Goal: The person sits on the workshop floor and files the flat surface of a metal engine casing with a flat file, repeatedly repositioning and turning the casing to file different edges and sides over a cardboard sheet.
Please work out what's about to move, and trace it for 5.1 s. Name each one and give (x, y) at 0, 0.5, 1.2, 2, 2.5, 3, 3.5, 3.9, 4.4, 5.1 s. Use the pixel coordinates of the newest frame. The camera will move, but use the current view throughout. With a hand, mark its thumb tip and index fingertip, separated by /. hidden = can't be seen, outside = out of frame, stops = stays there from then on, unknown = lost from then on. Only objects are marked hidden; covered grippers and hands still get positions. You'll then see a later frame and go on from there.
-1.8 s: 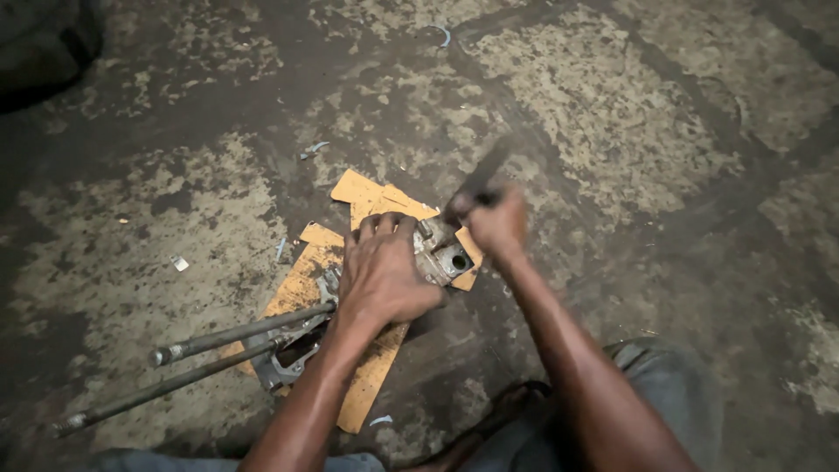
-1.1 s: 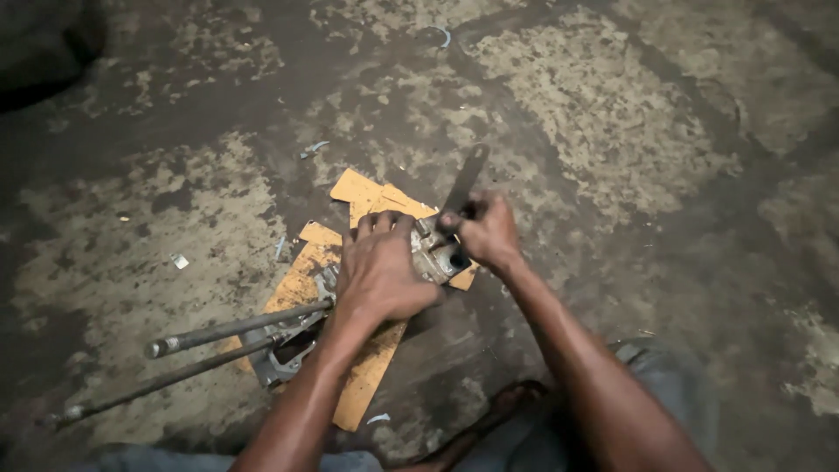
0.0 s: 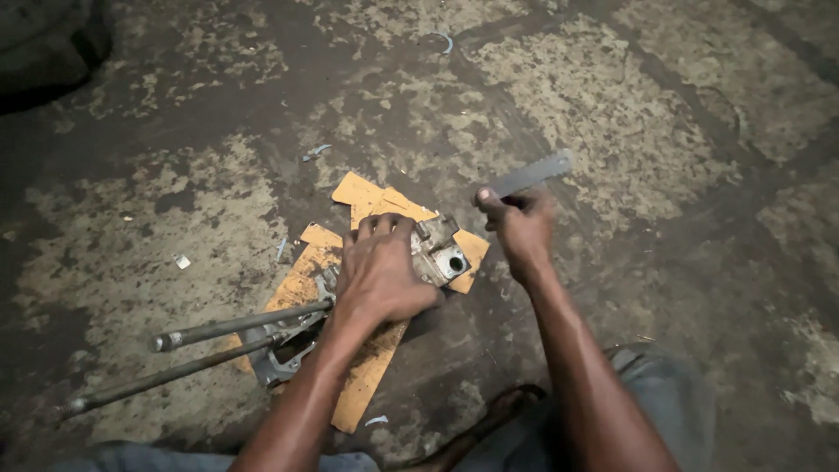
flat dark metal file: (524, 177) (465, 203) (463, 192) (483, 169) (501, 181) (465, 206) (453, 202) (430, 199) (433, 203) (429, 208)
left hand: (425, 297)/(403, 223) (424, 296)/(405, 226) (429, 296)/(407, 224) (417, 297)/(399, 227) (419, 315)/(361, 220) (369, 346)/(318, 318) (347, 280)/(346, 259) (346, 277)/(355, 256) stops
right hand: (478, 195)/(483, 197) (455, 215)/(453, 208) (446, 204)/(454, 205) (464, 197)/(465, 191) (456, 204)/(470, 197) (430, 228)/(436, 226) (422, 211)/(428, 216) (411, 230)/(435, 240) (412, 235)/(419, 245) (411, 234)/(415, 237)

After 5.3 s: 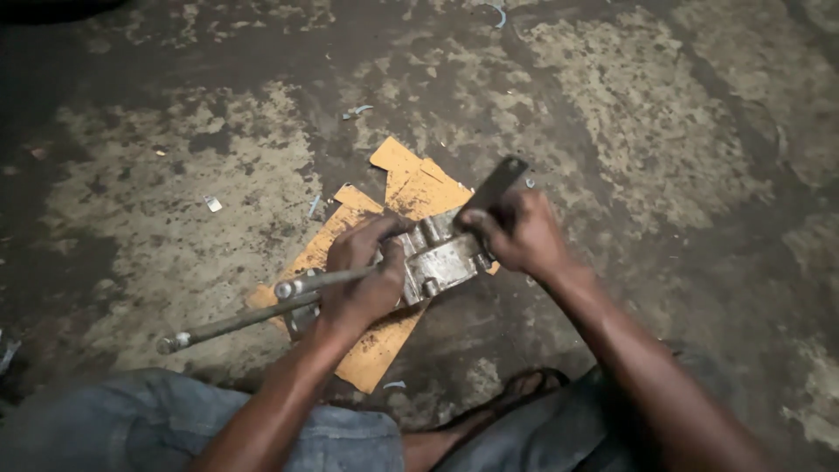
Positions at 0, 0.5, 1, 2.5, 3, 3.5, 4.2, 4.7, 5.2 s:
metal engine casing with two long studs: (414, 261) (414, 260) (414, 261) (383, 257) (377, 259) (377, 256) (374, 251) (378, 254) (376, 260)
flat dark metal file: (489, 191) (505, 186) (509, 180) (507, 222) (442, 210) (418, 224) (408, 276) (481, 207) (411, 209)
left hand: (390, 245)/(403, 224) (390, 243)/(404, 224) (390, 240)/(403, 221) (376, 190)/(380, 174) (349, 154)/(354, 138) (350, 161)/(350, 134) (347, 157)/(348, 131) (355, 160)/(354, 141) (360, 161)/(356, 144)
right hand: (463, 216)/(468, 218) (479, 206)/(478, 214) (481, 203)/(487, 211) (476, 248)/(485, 246) (423, 231)/(428, 234) (398, 262)/(402, 248) (430, 259)/(430, 265) (454, 218)/(456, 230) (397, 216)/(404, 215)

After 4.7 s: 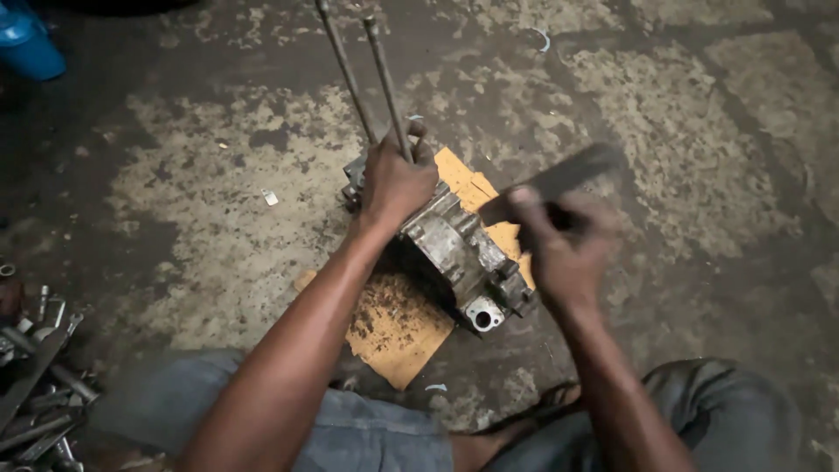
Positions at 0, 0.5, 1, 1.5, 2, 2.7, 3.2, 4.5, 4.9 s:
flat dark metal file: (548, 182) (484, 183) (455, 210) (436, 212) (448, 214) (498, 212) (465, 192) (456, 157) (493, 125)
left hand: (422, 148)/(419, 133) (427, 148)/(422, 135) (428, 148)/(426, 132) (427, 143)/(424, 130) (428, 145)/(424, 134) (429, 148)/(424, 131) (434, 135)/(427, 138) stops
right hand: (525, 191)/(521, 206) (474, 187)/(475, 191) (464, 203)/(463, 209) (452, 218)/(447, 204) (432, 235)/(441, 224) (459, 221)/(462, 217) (466, 180)/(473, 175) (470, 157)/(467, 160) (474, 147)/(466, 153)

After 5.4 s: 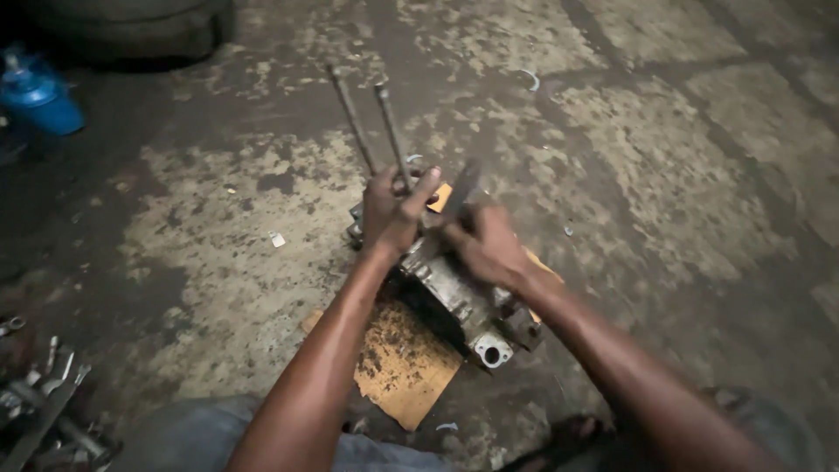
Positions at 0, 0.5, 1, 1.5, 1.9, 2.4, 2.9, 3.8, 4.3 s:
flat dark metal file: (456, 201) (440, 204) (478, 181) (451, 212) (450, 219) (452, 223) (448, 217) (454, 216) (453, 200)
left hand: (435, 173)/(430, 175) (435, 172)/(428, 175) (432, 179)/(432, 174) (403, 169)/(428, 175) (403, 166)/(426, 174) (404, 164)/(428, 170) (401, 165)/(424, 174) (403, 162)/(427, 174) (408, 165)/(429, 178)
right hand: (466, 209)/(463, 213) (424, 236)/(427, 232) (458, 201)/(458, 205) (438, 237)/(442, 220) (435, 242)/(453, 213) (438, 243)/(439, 232) (453, 236)/(443, 224) (441, 238)/(442, 229) (438, 230)/(438, 196)

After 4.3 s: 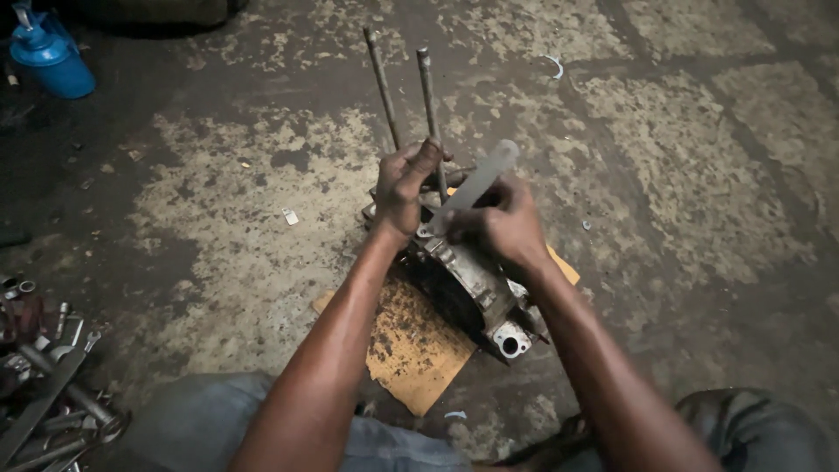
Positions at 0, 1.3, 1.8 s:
right hand: (457, 217)/(459, 183) (441, 224)/(447, 218) (444, 221)/(459, 215)

